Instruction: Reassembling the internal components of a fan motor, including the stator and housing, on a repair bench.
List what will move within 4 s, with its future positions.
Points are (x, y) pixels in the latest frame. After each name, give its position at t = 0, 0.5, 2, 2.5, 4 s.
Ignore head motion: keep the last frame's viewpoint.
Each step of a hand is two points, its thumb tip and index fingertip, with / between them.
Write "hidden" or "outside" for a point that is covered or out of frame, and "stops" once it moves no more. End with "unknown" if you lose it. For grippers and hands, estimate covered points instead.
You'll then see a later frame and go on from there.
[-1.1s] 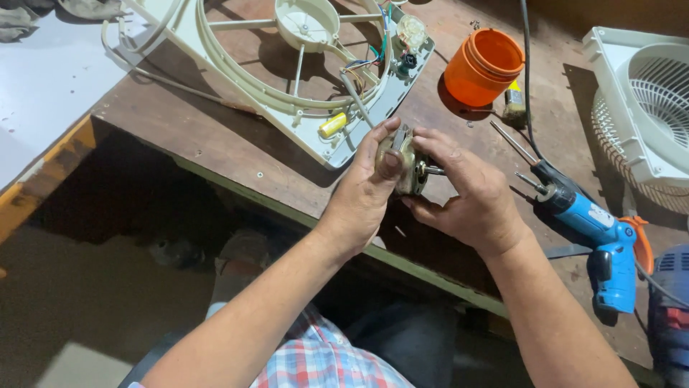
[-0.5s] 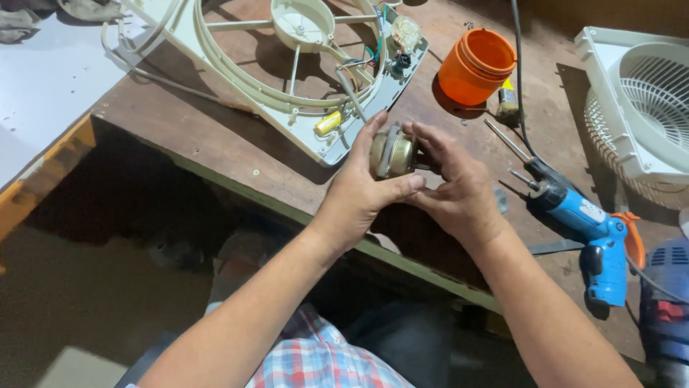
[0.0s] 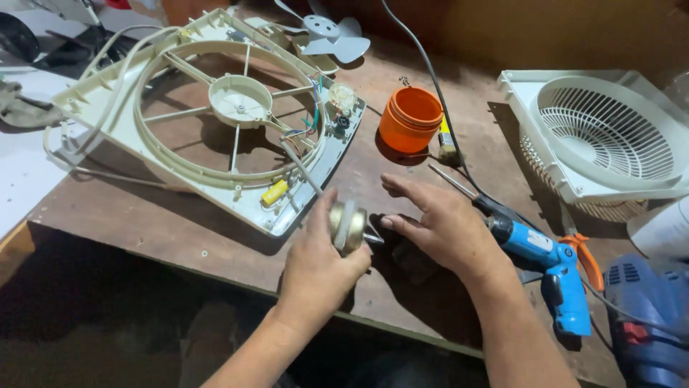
brass-colored fan motor: (348, 225) (354, 228) (370, 242) (360, 240) (351, 228)
orange plastic jar: (410, 121) (407, 117) (478, 84) stops
left hand: (367, 248)/(334, 188) (370, 252)/(340, 195) (364, 238)/(354, 223) (386, 278)/(346, 208) (368, 253)/(341, 194)
right hand: (387, 221)/(384, 172) (418, 138)/(422, 128) (413, 82)/(411, 86) (403, 88)/(411, 94) (362, 218)/(368, 209)

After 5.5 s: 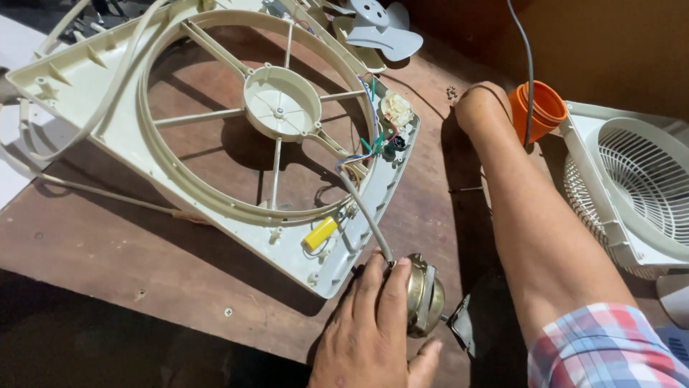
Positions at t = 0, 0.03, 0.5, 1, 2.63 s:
left hand: (436, 347)/(402, 257) (435, 351)/(401, 258) (384, 370)/(360, 287) (469, 244)/(468, 249) (323, 256)/(324, 250)
right hand: (466, 108)/(470, 108) (465, 106)/(469, 107) (465, 84)/(462, 93) (469, 235)/(476, 238) outside

